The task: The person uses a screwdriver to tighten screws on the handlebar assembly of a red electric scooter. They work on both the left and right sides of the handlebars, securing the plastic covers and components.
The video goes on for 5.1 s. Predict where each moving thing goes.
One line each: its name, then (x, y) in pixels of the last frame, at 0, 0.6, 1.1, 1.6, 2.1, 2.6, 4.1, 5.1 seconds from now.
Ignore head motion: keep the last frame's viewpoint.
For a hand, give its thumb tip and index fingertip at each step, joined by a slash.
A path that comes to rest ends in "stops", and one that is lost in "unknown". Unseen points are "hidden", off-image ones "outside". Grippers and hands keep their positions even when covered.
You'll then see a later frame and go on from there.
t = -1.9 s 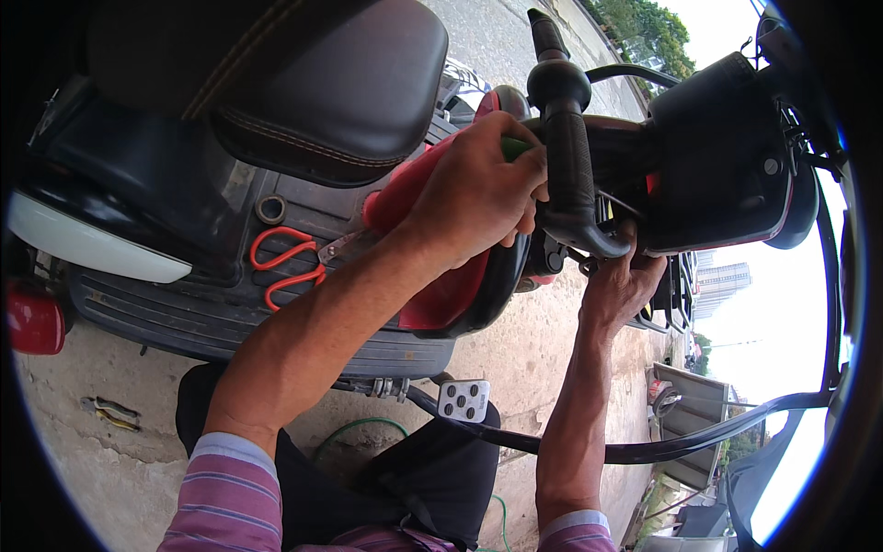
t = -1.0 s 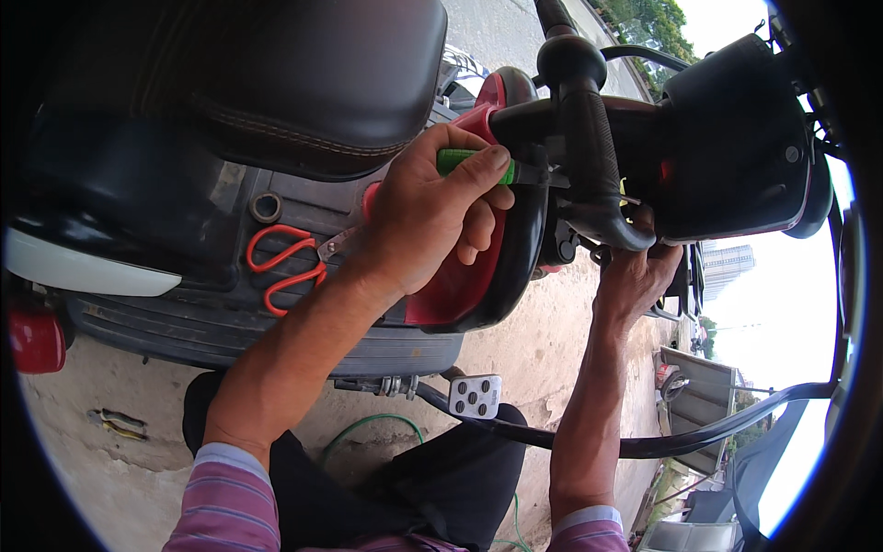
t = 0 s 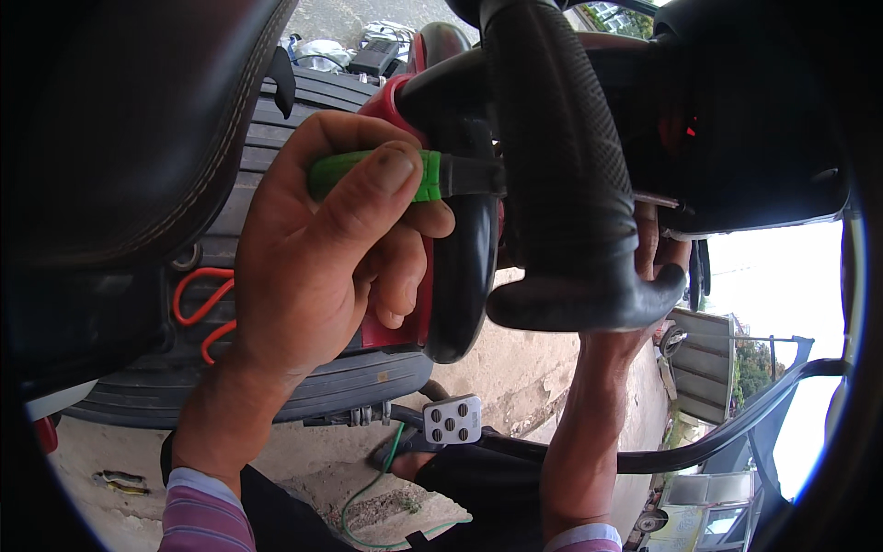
green-handled screwdriver: (476, 177) (531, 152) (483, 131) (519, 151) (489, 249) (479, 377) (442, 519) (583, 509)
left hand: (371, 173)/(401, 134) (376, 146)/(394, 97) (336, 128)/(374, 101) (386, 125)/(404, 115) (391, 224)/(401, 207) (442, 380)/(443, 352) (685, 455)/(670, 418) (631, 447)/(633, 442)
right hand: (645, 200)/(643, 200) (677, 245)/(639, 198) (676, 232)/(619, 181) (676, 237)/(617, 183) (662, 308)/(616, 246) (616, 394)/(585, 369) (422, 502)/(417, 490) (601, 452)/(582, 466)

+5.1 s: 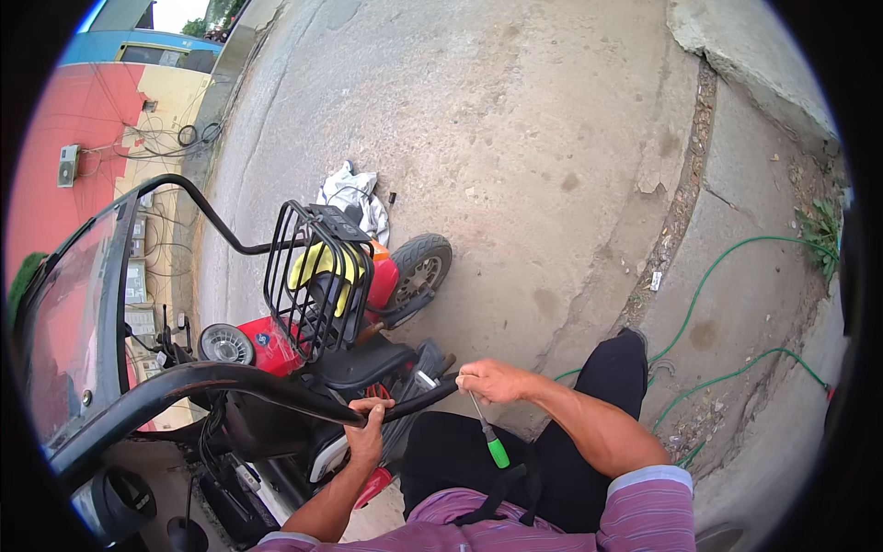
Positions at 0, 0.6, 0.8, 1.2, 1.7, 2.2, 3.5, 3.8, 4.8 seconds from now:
green-handled screwdriver: (488, 432) (648, 341) (651, 202) outside outside (263, 44) (193, 251) (192, 284) (304, 333)
left hand: (380, 407)/(376, 405) (395, 426)/(395, 427) (411, 433)/(411, 441) (528, 331)/(538, 343) (518, 144)/(538, 147) (316, 124)/(330, 127) (243, 185)/(249, 182) (240, 206)/(245, 204) (249, 336)/(248, 318)
right hand: (458, 386)/(468, 395) (626, 256)/(630, 276) (601, 134)/(613, 150) outside outside (253, 66)/(257, 59) (198, 275)/(198, 269) (197, 309)/(197, 303) (314, 340)/(317, 339)

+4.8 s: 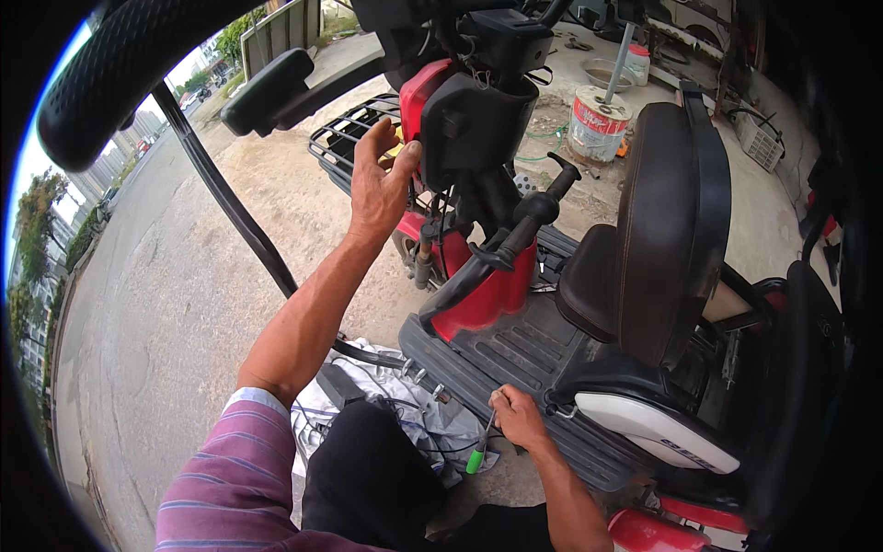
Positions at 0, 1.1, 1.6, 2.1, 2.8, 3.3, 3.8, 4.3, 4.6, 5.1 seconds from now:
green-handled screwdriver: (481, 444) (500, 411) (507, 377) (514, 383) stops
left hand: (417, 148)/(387, 124) (453, 144)/(406, 102) (428, 136)/(413, 105) (435, 159)/(425, 109) (445, 214)/(430, 183) (443, 195)/(438, 186) (426, 155)/(425, 154) (453, 151)/(441, 140) (429, 157)/(426, 144) (452, 165)/(427, 141)
right hand: (496, 396)/(497, 406) (506, 362)/(512, 369) (533, 338)/(533, 347) (535, 342)/(533, 353) stops

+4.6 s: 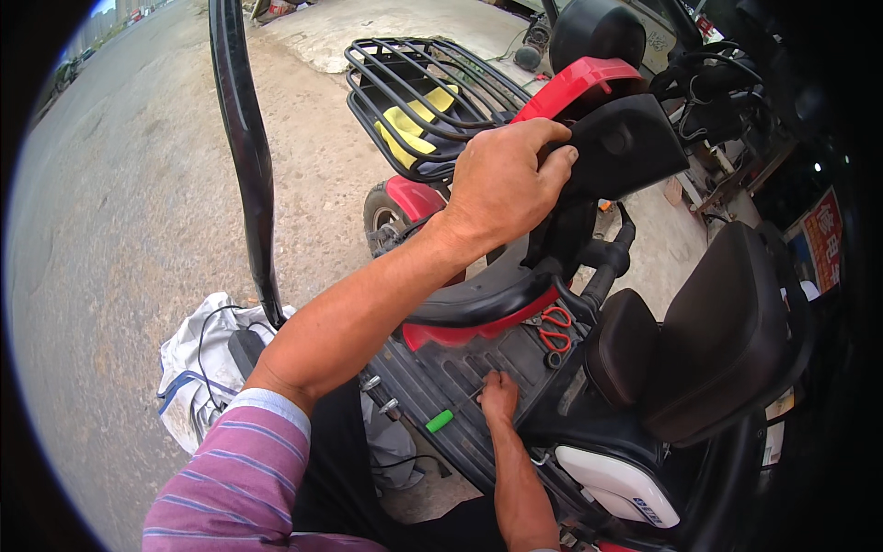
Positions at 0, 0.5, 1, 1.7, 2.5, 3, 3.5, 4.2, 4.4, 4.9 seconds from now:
green-handled screwdriver: (457, 410) (452, 409) (441, 404) (478, 448) (501, 454) (503, 396) (606, 81) (595, 94) (596, 99) (576, 86)
left hand: (565, 151)/(558, 133) (584, 177)/(553, 129) (621, 131)/(560, 59) (547, 306)/(560, 285) (518, 322)/(525, 307) (497, 411)/(508, 374) (570, 101)/(568, 94) (589, 95)/(587, 102) (587, 93)/(587, 100) (571, 97)/(570, 82)
right hand: (492, 373)/(485, 381) (489, 371)/(483, 380) (483, 366)/(479, 375) (490, 372)/(483, 390) (523, 374)/(507, 389) (628, 324)/(605, 318) (697, 146)/(687, 146) (686, 193)/(669, 178) (672, 192)/(669, 163) (618, 225)/(601, 227)

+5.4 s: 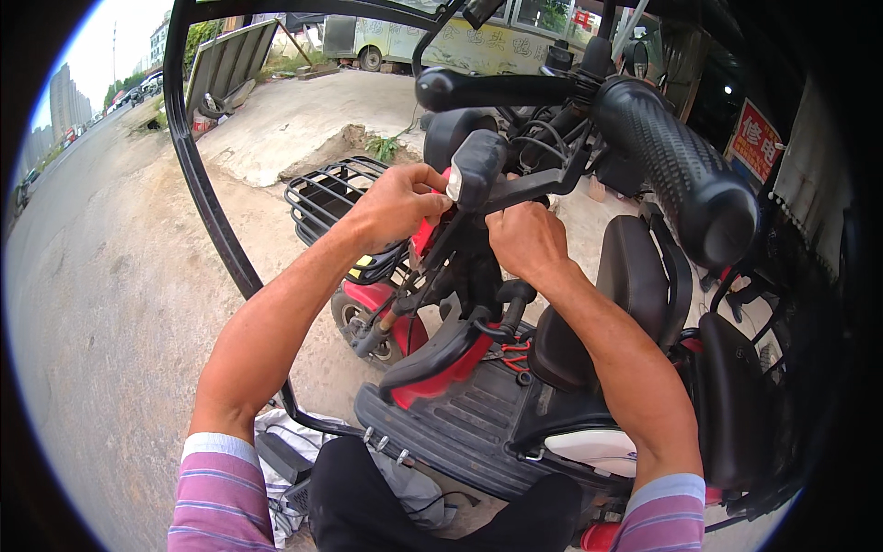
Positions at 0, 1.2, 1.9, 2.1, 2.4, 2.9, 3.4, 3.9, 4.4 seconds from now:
green-handled screwdriver: (439, 197) (448, 211) (448, 213) (453, 214) stops
left hand: (443, 206)/(444, 198) (445, 196)/(450, 193) (438, 189)/(449, 205) (445, 201)/(449, 198) (454, 198)/(451, 199) (459, 199)/(455, 201) (462, 197)/(458, 198) (464, 201)/(459, 197) (456, 225)/(451, 213)
right hand: (493, 205)/(507, 195) (493, 227)/(510, 201) (532, 205)/(535, 203) (546, 208)/(555, 198) (539, 202)/(544, 195) (538, 201)/(542, 201) (540, 206)/(545, 200) (533, 204)/(533, 200) (537, 196)/(539, 192)

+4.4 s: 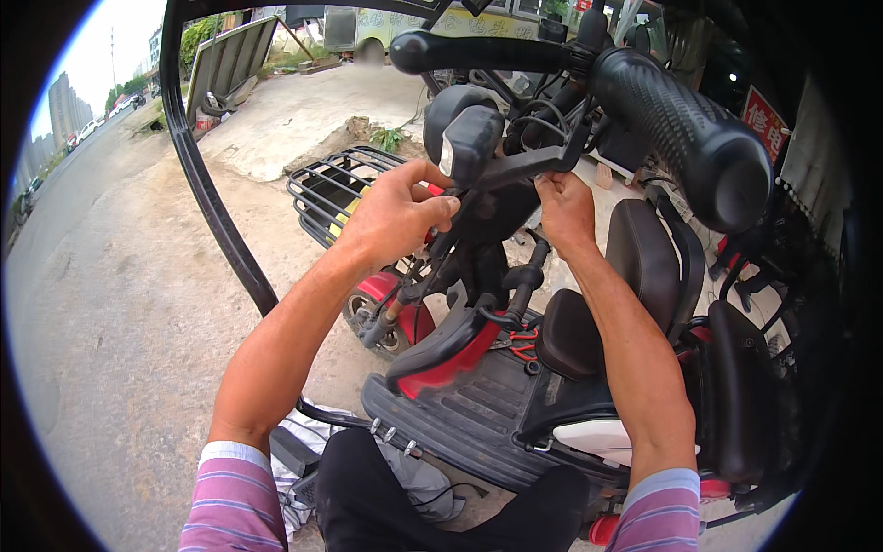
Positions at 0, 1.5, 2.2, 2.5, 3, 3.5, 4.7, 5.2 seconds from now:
green-handled screwdriver: (455, 195) (508, 204) (514, 213) (421, 190) hidden hidden hidden hidden
left hand: (453, 209)/(448, 197) (508, 221)/(501, 198) (508, 230)/(504, 209) (441, 199)/(431, 185) (474, 168)/(474, 157) (470, 157)/(470, 148) (465, 146)/(463, 138) (474, 140)/(469, 133)
right hand: (537, 179)/(539, 175) (551, 166)/(548, 176) (561, 172)/(571, 182) (550, 171)/(566, 182) (543, 175)/(562, 182) (544, 170)/(560, 176) stops

